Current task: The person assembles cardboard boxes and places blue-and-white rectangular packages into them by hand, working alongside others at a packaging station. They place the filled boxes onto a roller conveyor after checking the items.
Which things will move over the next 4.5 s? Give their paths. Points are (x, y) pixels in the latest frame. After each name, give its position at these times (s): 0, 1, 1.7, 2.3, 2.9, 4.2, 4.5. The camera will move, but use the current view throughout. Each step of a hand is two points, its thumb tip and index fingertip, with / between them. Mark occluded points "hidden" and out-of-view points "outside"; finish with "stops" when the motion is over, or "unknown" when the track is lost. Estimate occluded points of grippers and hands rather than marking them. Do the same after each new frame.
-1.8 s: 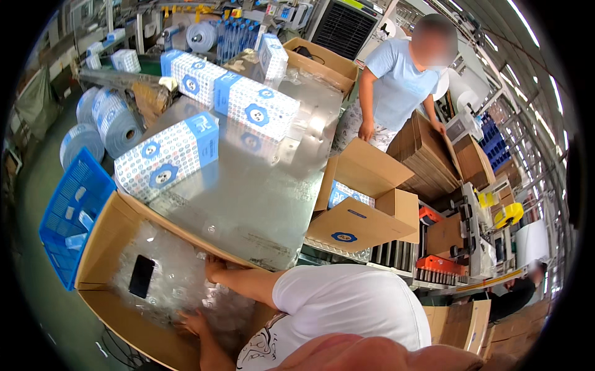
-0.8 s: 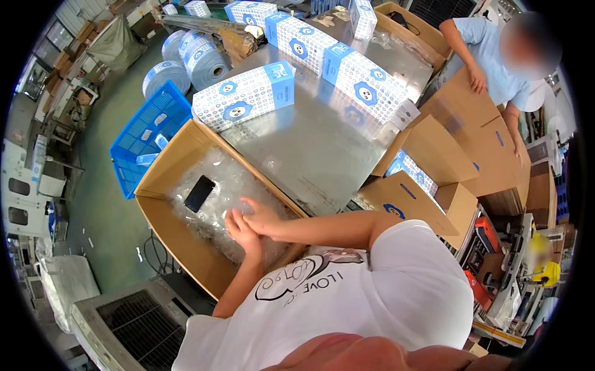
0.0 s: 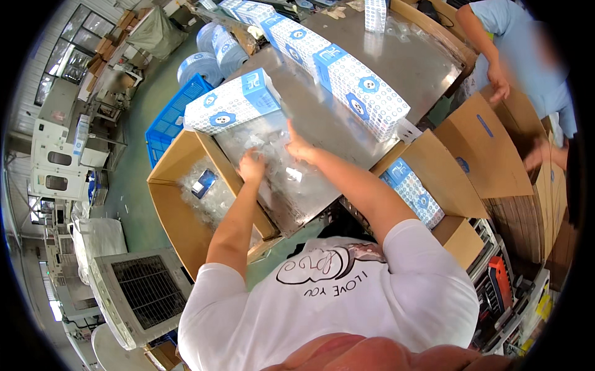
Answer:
blue-and-white package: (361, 91) (361, 91) (373, 105) (370, 102) (331, 138) (411, 212) (414, 210)
blue-and-white package: (296, 42) (296, 42) (296, 42) (296, 42) (296, 42) (467, 169) (432, 188)
left hand: (265, 154)/(252, 149) (324, 180)/(324, 158) (307, 112)/(306, 99) (358, 143)/(364, 138) (333, 144)/(343, 113) (403, 223)/(424, 211) (409, 198)/(429, 187)
right hand: (289, 144)/(291, 117) (415, 149)/(391, 138) (423, 132)/(429, 116) (386, 131)/(395, 94) (347, 118)/(341, 95) (474, 230)/(503, 189) (439, 224)/(452, 211)

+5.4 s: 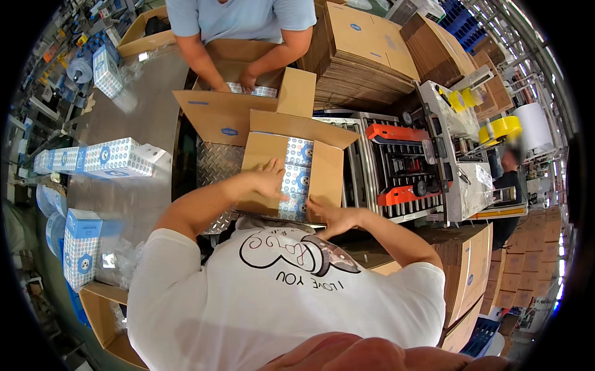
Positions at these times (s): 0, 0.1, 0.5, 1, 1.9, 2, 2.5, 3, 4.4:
brown cardboard box: (293, 172) (294, 174) (299, 176) (349, 159) (420, 166) (420, 166) (420, 166) (420, 166) hidden
brown cardboard box: hidden hidden (414, 274) (414, 274) (397, 296) (396, 296) (402, 303) (396, 238) (271, 160)
left hand: (284, 195)/(286, 166) (283, 185)/(280, 158) (254, 160)/(240, 142) (300, 167)/(282, 155) (310, 219)/(306, 198) (286, 217)/(285, 195) (224, 203)/(224, 183) (289, 205)/(294, 157) (225, 168)/(211, 138)
right hand: (313, 227)/(311, 186) (315, 211)/(314, 170) (323, 190)/(333, 169) (359, 141)/(359, 130) (349, 292)/(363, 277) (354, 284)/(367, 269) (383, 281)/(393, 271) (473, 302)/(483, 289) (303, 186)/(296, 145)

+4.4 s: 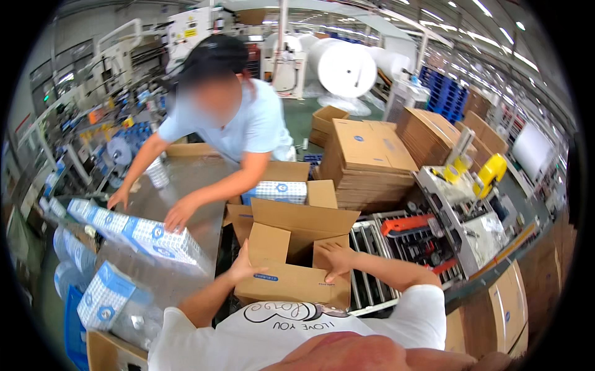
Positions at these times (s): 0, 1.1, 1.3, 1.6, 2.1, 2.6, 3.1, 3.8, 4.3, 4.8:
brown cardboard box: (297, 260) (312, 262) (295, 266) (300, 273) (260, 277) (260, 254) (264, 268) stops
blue-and-white package: hidden (129, 227) (129, 227) (129, 227) (129, 227) (129, 248) (130, 266) (152, 261) (272, 300) hidden
blue-and-white package: hidden hidden (90, 210) (90, 210) (91, 220) (93, 229) (95, 236) (133, 229) (254, 280) (232, 293)
blue-and-white package: hidden hidden hidden hidden hidden (117, 227) (117, 227) (117, 227) (117, 227) (129, 233)
left hand: (263, 260)/(250, 237) (222, 265)/(237, 265) (245, 258)/(243, 252) (240, 265)/(239, 254) (210, 269)/(211, 250) (167, 246)/(156, 220) (172, 260)/(163, 244) (202, 260)/(184, 237) (278, 307)/(277, 307) (191, 279)/(188, 276)
right hand: (328, 271)/(319, 239) (360, 246)/(350, 239) (265, 296)/(258, 290) (353, 281)/(355, 260) (300, 282)/(311, 267) (241, 237)/(239, 222) (138, 233)/(123, 224) (172, 217)/(149, 188) (275, 291)/(253, 273) (141, 236)/(135, 225)

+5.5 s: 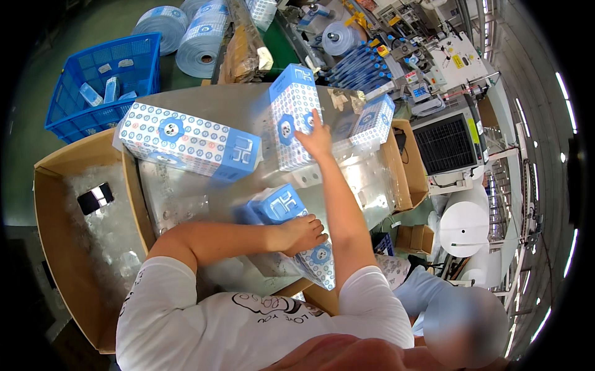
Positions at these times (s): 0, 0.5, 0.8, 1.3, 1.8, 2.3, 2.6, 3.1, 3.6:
bunch of clear plastic pieces: (181, 206) (181, 206) (181, 206) (181, 206) (198, 241) (195, 245) (197, 242) (203, 233) (203, 233)
small clear plastic piece: hidden hidden hidden hidden hidden (260, 252) (297, 265) hidden hidden
blue-and-white package: (296, 232) (328, 287) (342, 337) (282, 309) (291, 312) stops
blue-and-white package: (296, 116) (318, 202) (377, 261) (301, 283) hidden hidden hidden (308, 289) (308, 289)
blue-and-white package: (262, 11) (262, 11) (262, 11) (262, 11) (262, 11) (262, 11) (262, 11) (262, 11) (294, 176)
left hand: (300, 245)/(321, 235) (335, 303)/(361, 302) (319, 331)/(347, 325) (286, 335)/(300, 320) (200, 240)/(202, 216) (205, 247)/(207, 233) (203, 228)/(204, 228) (315, 267)/(317, 261) (298, 281)/(304, 272)
right hand: (300, 138)/(324, 114) (332, 223)/(347, 192) (385, 294)/(424, 266) (295, 287)/(305, 270) (243, 274)/(239, 243) (252, 256)/(256, 239) (311, 261)/(294, 254) (319, 304)/(327, 294) (319, 229)/(350, 210)

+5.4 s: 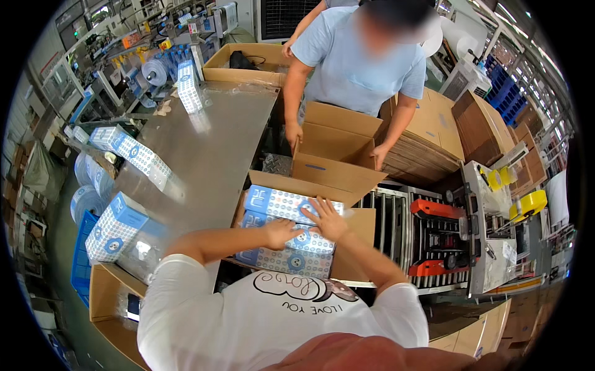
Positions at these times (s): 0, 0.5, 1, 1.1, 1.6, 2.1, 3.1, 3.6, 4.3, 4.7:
brown cardboard box: (302, 227) (308, 234) (336, 233) (336, 232) (337, 239) (395, 228) (451, 235) (451, 235) (451, 235) hidden
brown cardboard box: hidden hidden hidden hidden hidden (460, 345) outside outside (326, 242) (327, 228)
blue-and-white package: (288, 237) (336, 242) (336, 242) (336, 242) hidden hidden hidden hidden hidden hidden
blue-and-white package: (293, 206) (341, 218) (341, 218) (341, 218) hidden hidden hidden hidden hidden hidden
left hand: (285, 243)/(302, 224) (269, 211)/(261, 193) (321, 252)/(317, 230) (317, 240)/(314, 224) (301, 216)/(296, 199) (353, 230)/(339, 214) (334, 272)/(338, 258) (342, 266)/(358, 243) (300, 241)/(292, 231) (277, 178)/(273, 165)
right hand: (311, 229)/(304, 208) (381, 246)/(381, 252) (341, 279)/(345, 246) (346, 288)/(347, 254) (355, 258)/(363, 240) (402, 219)/(406, 206) (387, 364)/(407, 347) (459, 353)/(466, 347) (417, 238)/(434, 248) (403, 230)/(409, 203)

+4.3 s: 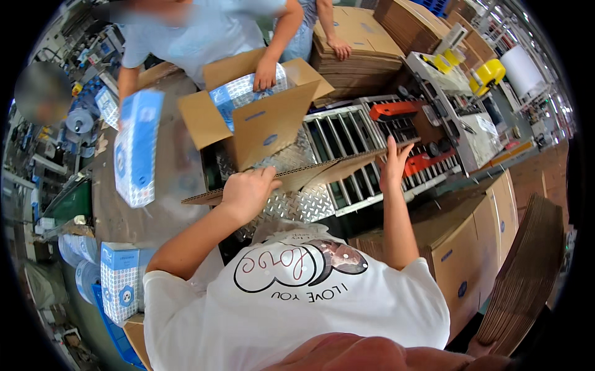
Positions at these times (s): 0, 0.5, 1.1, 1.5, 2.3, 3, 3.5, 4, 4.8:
brown cardboard box: (302, 173) (291, 157) (290, 162) (295, 164) (291, 161) (302, 182) (249, 187) (270, 170) (261, 153)
left hand: (277, 184)/(265, 178) (227, 133)/(219, 124) (259, 177)/(233, 155) (264, 158)/(240, 141) (215, 167)/(230, 170) (246, 199)/(232, 197) (196, 206)/(176, 192) (216, 219)/(195, 206) (227, 213)/(205, 201)
right hand: (391, 138)/(413, 144) (374, 134)/(368, 107) (315, 177)/(290, 142) (311, 154)/(310, 136) (315, 145)/(306, 143) (340, 174)/(348, 161) (292, 184)/(304, 164) (208, 211)/(205, 203) (108, 234)/(105, 232)

